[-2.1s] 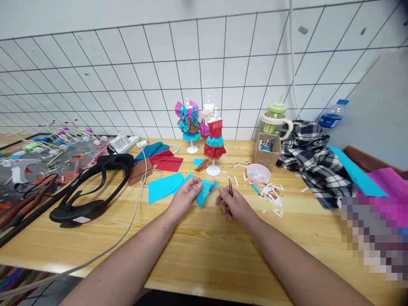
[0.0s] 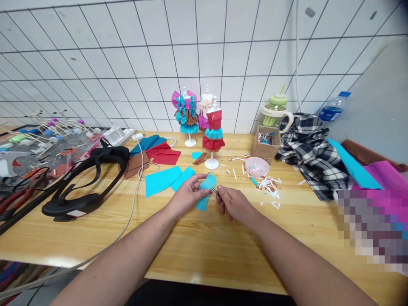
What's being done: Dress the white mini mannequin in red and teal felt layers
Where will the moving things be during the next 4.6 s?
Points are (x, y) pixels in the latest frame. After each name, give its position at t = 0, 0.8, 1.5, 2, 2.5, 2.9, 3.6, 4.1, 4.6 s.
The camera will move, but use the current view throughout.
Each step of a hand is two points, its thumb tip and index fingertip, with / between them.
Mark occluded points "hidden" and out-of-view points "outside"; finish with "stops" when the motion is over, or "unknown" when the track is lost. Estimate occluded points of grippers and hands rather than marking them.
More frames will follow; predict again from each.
teal felt strip: (206, 189) (206, 194) (206, 195) (206, 195) (208, 192) (209, 197) stops
left hand: (214, 191)/(209, 177) (215, 192)/(212, 176) (215, 192)/(211, 176) (214, 190)/(213, 178) (212, 189)/(213, 182) (215, 195)/(213, 188) (215, 195)/(213, 193) stops
right hand: (217, 186)/(218, 203) (215, 187)/(220, 203) (216, 186)/(220, 203) (216, 187)/(220, 202) (216, 187)/(221, 203) (218, 185)/(219, 201) (219, 185)/(225, 200) (217, 187)/(223, 199) (216, 189)/(222, 199)

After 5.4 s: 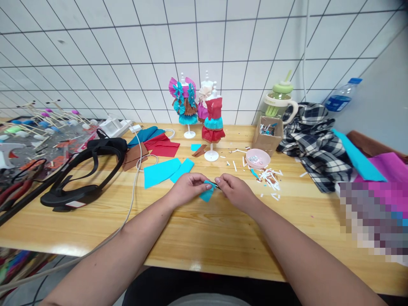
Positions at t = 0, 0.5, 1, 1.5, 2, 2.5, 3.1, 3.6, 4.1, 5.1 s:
left hand: (214, 187)/(211, 186) (214, 189)/(213, 186) (214, 188)/(213, 186) (215, 188)/(213, 187) (214, 182)/(209, 182) (215, 186)/(205, 186) (215, 186)/(215, 179) (214, 184)/(214, 176) stops

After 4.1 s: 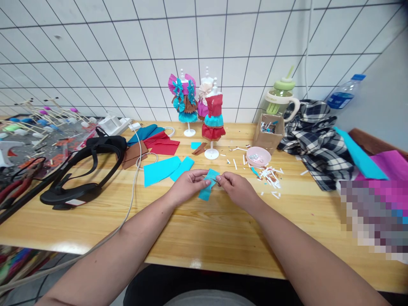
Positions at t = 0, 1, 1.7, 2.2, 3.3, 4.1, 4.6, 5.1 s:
small black thread snips: (216, 181) (216, 181) (216, 182) (217, 181) (218, 181) (224, 181) stops

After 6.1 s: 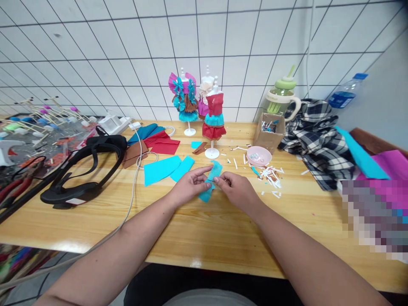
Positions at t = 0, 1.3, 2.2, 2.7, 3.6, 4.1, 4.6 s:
teal felt strip: (211, 182) (212, 183) (213, 191) stops
teal felt offcut: hidden hidden (189, 170) (203, 167) stops
small black thread snips: (224, 181) (223, 181) (221, 186) (221, 187) (226, 175) (251, 189) (251, 189)
thin white tape roll: (149, 158) (149, 158) (149, 158) (149, 153) (148, 144) (199, 164) (207, 170)
left hand: (214, 185)/(213, 166) (214, 186)/(213, 167) (191, 172)/(190, 152) (166, 167)/(165, 164) (156, 150)/(155, 147) (200, 168)/(199, 164) (210, 186)/(218, 182)
right hand: (215, 178)/(221, 188) (215, 179)/(221, 188) (218, 191)/(217, 186) (219, 190)/(217, 187) (230, 181)/(230, 177) (226, 176)/(225, 164) (213, 182)/(212, 170)

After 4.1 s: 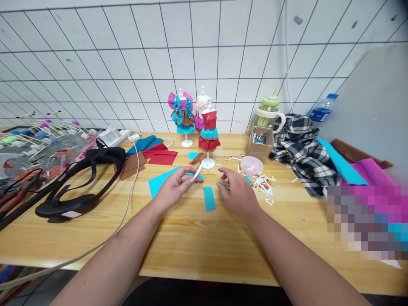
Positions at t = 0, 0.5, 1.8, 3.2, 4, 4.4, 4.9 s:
thin white tape roll: (196, 174) (203, 180) (199, 188) (178, 170) (183, 179) stops
left hand: (198, 178)/(197, 174) (207, 195)/(214, 191) (204, 188)/(205, 194) (180, 170)/(183, 169) (209, 193)/(208, 195) (207, 188)/(211, 186) (208, 190)/(215, 184)
right hand: (221, 185)/(221, 173) (210, 191)/(209, 179) (212, 189)/(210, 191) (215, 188)/(214, 191) (212, 190)/(212, 192) (217, 186)/(214, 180) (215, 186)/(212, 185)

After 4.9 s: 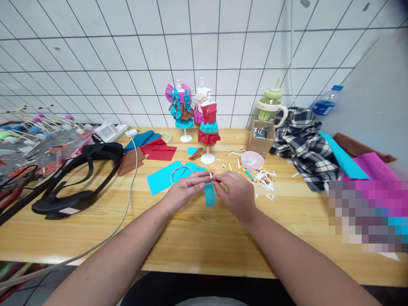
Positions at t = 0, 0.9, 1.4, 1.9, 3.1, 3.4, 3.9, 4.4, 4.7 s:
small piece of white tape: (210, 177) (203, 182) (207, 182) (205, 183) (208, 183) (208, 183) (207, 184) (209, 184) (212, 184)
left hand: (208, 185)/(214, 180) (202, 182)/(206, 183) (205, 181)/(208, 186) (204, 181)/(207, 185) (209, 185)/(211, 187) (209, 185)/(210, 186) (207, 186)/(210, 189) (207, 186)/(209, 188) (209, 189)/(211, 192)
right hand: (215, 181)/(211, 181) (209, 187)/(202, 184) (213, 184)/(209, 183) (209, 192)/(201, 191) (211, 185)/(208, 184) (211, 185)/(208, 184) (210, 186)/(208, 185) (212, 183)/(211, 185) (216, 181)/(216, 181)

